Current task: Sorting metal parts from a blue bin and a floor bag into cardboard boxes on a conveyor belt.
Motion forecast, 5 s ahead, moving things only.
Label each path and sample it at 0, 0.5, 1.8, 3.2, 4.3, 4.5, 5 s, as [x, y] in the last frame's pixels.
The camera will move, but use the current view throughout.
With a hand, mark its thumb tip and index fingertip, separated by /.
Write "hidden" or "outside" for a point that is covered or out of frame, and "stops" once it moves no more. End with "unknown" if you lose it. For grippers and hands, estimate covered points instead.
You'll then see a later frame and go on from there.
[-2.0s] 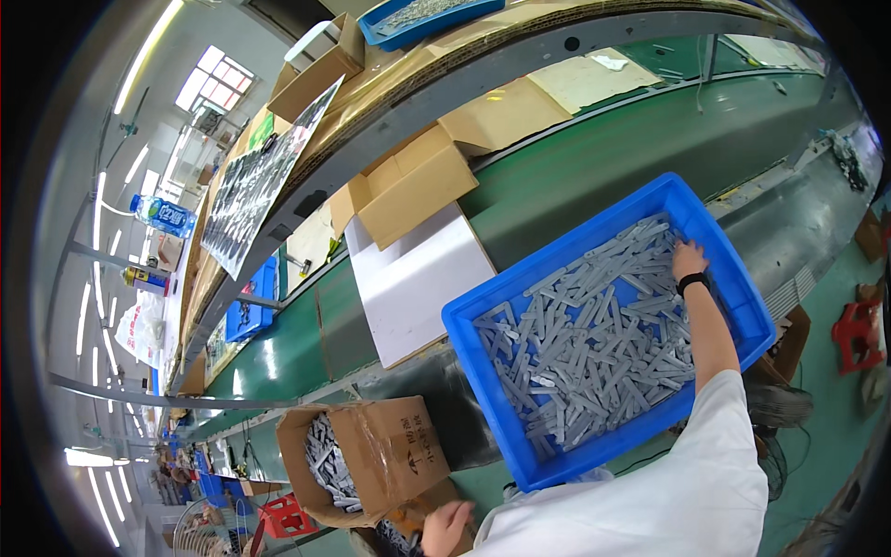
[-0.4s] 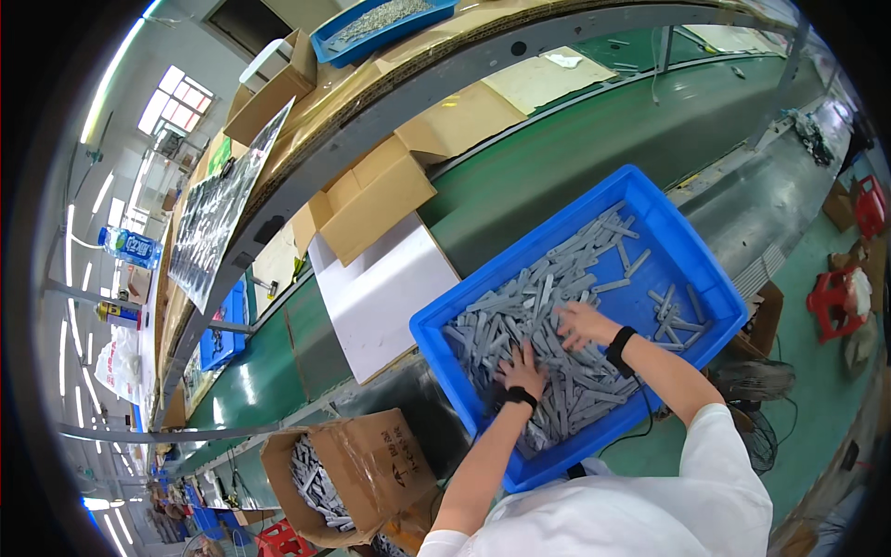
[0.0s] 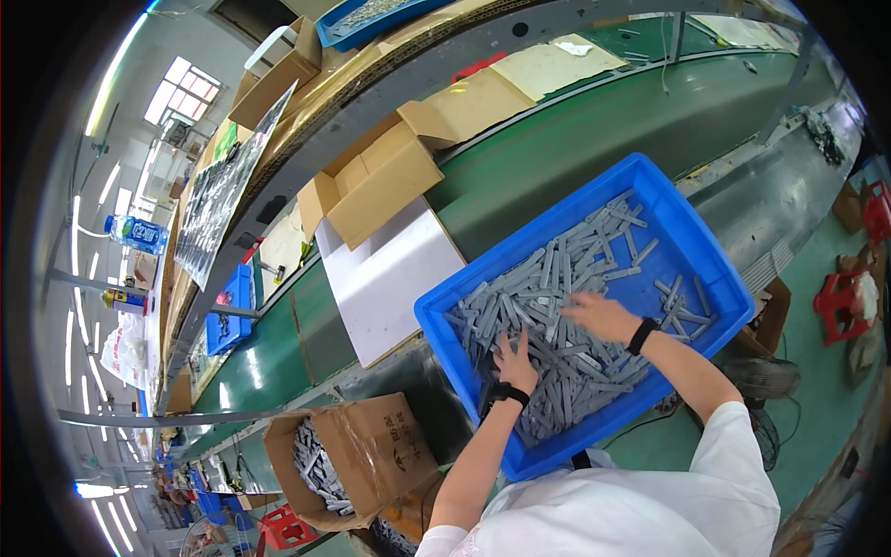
pile of gray metal strips: [557, 323] [565, 311] [566, 308] [567, 306] [572, 312] [575, 303] [574, 321]
single gray metal strip: hidden hidden [526, 345] [433, 471] hidden hidden hidden
left hand: [532, 363]/[526, 331] [552, 372]/[537, 342] [548, 377]/[546, 357] [421, 459]/[433, 459] [319, 476]/[293, 463] [380, 464]/[362, 447] [515, 428]/[491, 398]
right hand: [585, 316]/[572, 305] [617, 329]/[602, 319] [645, 313]/[646, 308] [561, 405]/[558, 403] [515, 310]/[512, 273] [509, 369]/[488, 341] [616, 332]/[593, 311]

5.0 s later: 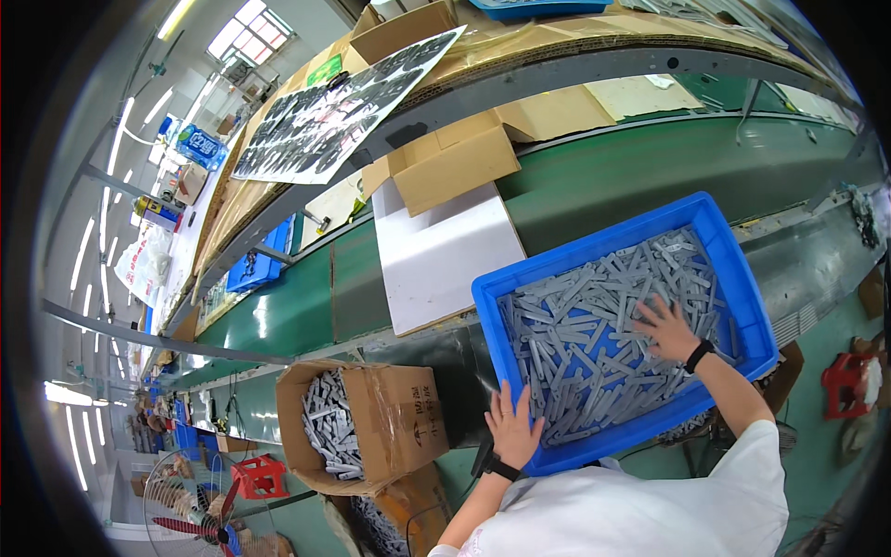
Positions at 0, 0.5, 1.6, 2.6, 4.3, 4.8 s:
large blue plastic bin: [622, 334] [624, 334] [619, 331] [614, 376] [626, 517] [627, 499]
pile of gray metal strips: [613, 334] [605, 337] [621, 332] [609, 390] [678, 521] [673, 491]
left hand: [542, 423]/[528, 389] [531, 428]/[502, 398] [530, 429]/[499, 398] [461, 431]/[460, 397] outside [551, 547]/[546, 525]
right hand: [651, 352]/[635, 328] [665, 276]/[676, 251] [760, 318]/[772, 305] [761, 417]/[767, 420] [709, 526]/[710, 528] [705, 502]/[707, 501]

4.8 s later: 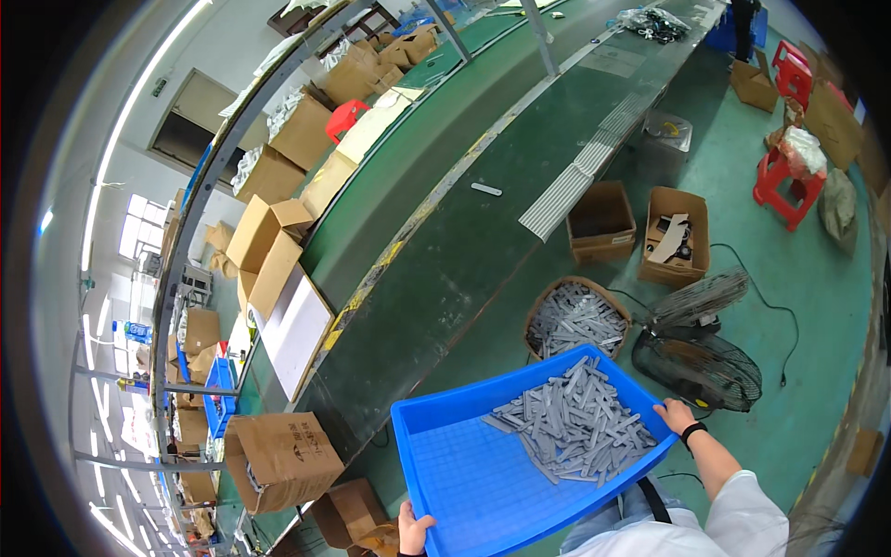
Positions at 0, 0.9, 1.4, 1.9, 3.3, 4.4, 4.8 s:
large blue plastic bin: [529, 453] [546, 442] [550, 427] [552, 425] [556, 414] stops
pile of gray metal strips: [574, 422] [589, 389] [583, 366] [583, 359] [582, 345] stops
left hand: [433, 521]/[422, 501] [473, 514]/[464, 501] [479, 484]/[469, 472] [478, 467]/[468, 459] [473, 439]/[468, 438] stops
right hand: [658, 409]/[666, 407] [660, 373]/[665, 370] [657, 357]/[661, 355] [658, 353]/[661, 351] [657, 343]/[661, 342] stops

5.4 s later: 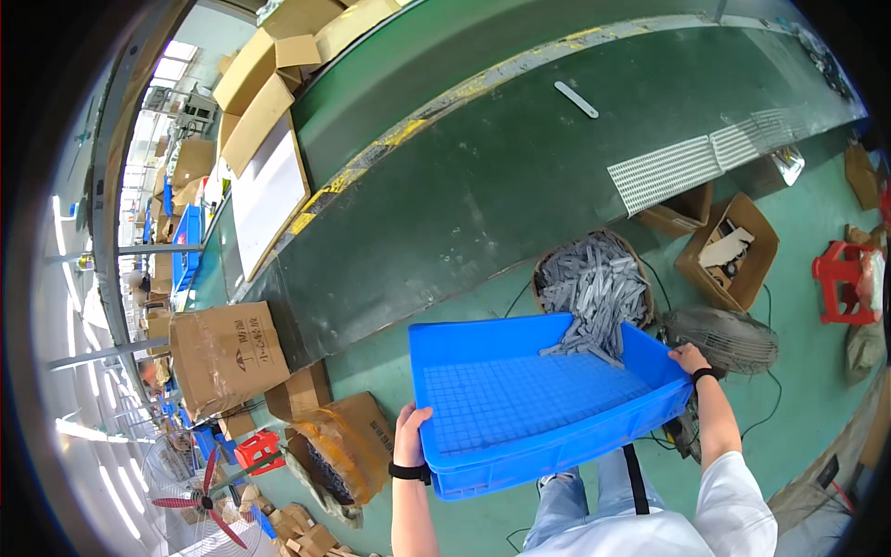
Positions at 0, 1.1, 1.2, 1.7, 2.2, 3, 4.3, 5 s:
large blue plastic bin: [543, 401] [535, 408] [537, 407] [540, 408] [539, 408] [540, 418] [532, 431] [540, 435]
pile of gray metal strips: [593, 323] [590, 310] [592, 311] [592, 300] [593, 294] stops
left hand: [426, 410]/[428, 403] [416, 425]/[423, 418] [417, 425]/[423, 415] [417, 428]/[423, 422] [412, 433]/[420, 427] [415, 451]/[421, 440] [396, 455]/[406, 447] [408, 459]/[418, 456]
right hand: [670, 355]/[674, 353] [669, 353]/[672, 352] [670, 353]/[673, 350] [673, 351]/[676, 350] [671, 349]/[677, 346] [674, 360]/[677, 355] [672, 373]/[677, 369] [672, 383]/[677, 380]

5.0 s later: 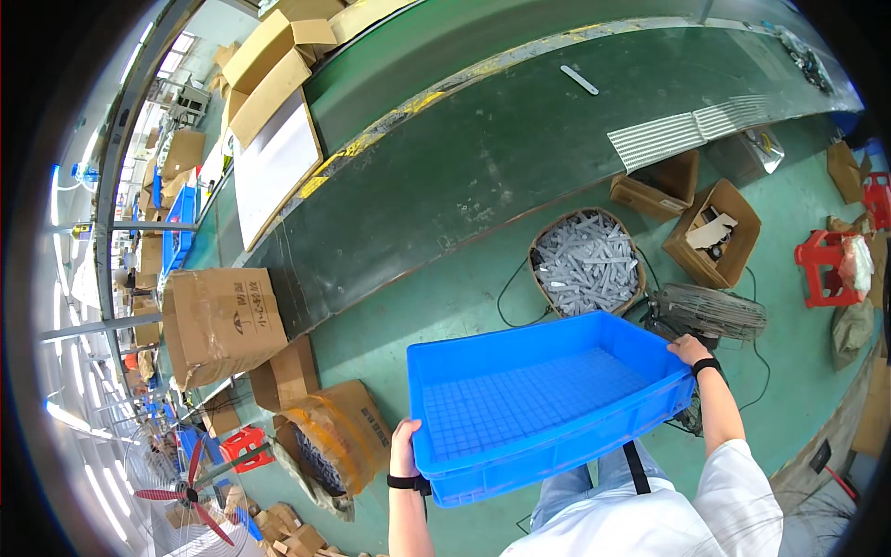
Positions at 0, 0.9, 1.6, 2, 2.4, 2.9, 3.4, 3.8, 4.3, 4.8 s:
large blue plastic bin: [543, 404] [596, 346] [503, 157] [475, 165] stops
left hand: [414, 423]/[424, 420] [397, 445]/[426, 416] [373, 275]/[344, 256] [320, 272]/[306, 262] [557, 427]/[555, 415] [554, 463]/[556, 455] [557, 461]/[558, 454] [555, 464]/[557, 454] [555, 457]/[558, 450] [558, 451]/[559, 445]

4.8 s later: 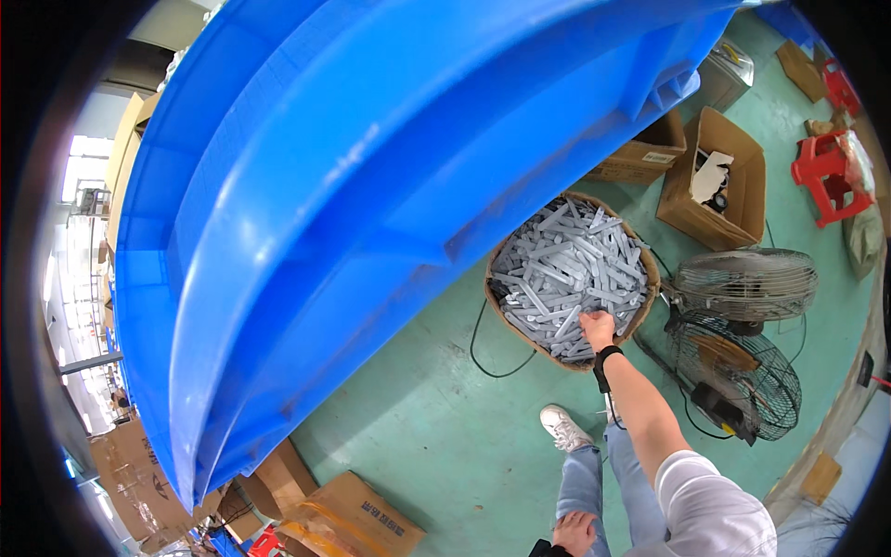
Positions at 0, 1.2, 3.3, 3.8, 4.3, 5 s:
right hand: [582, 314]/[586, 320] [586, 306]/[578, 279] unknown

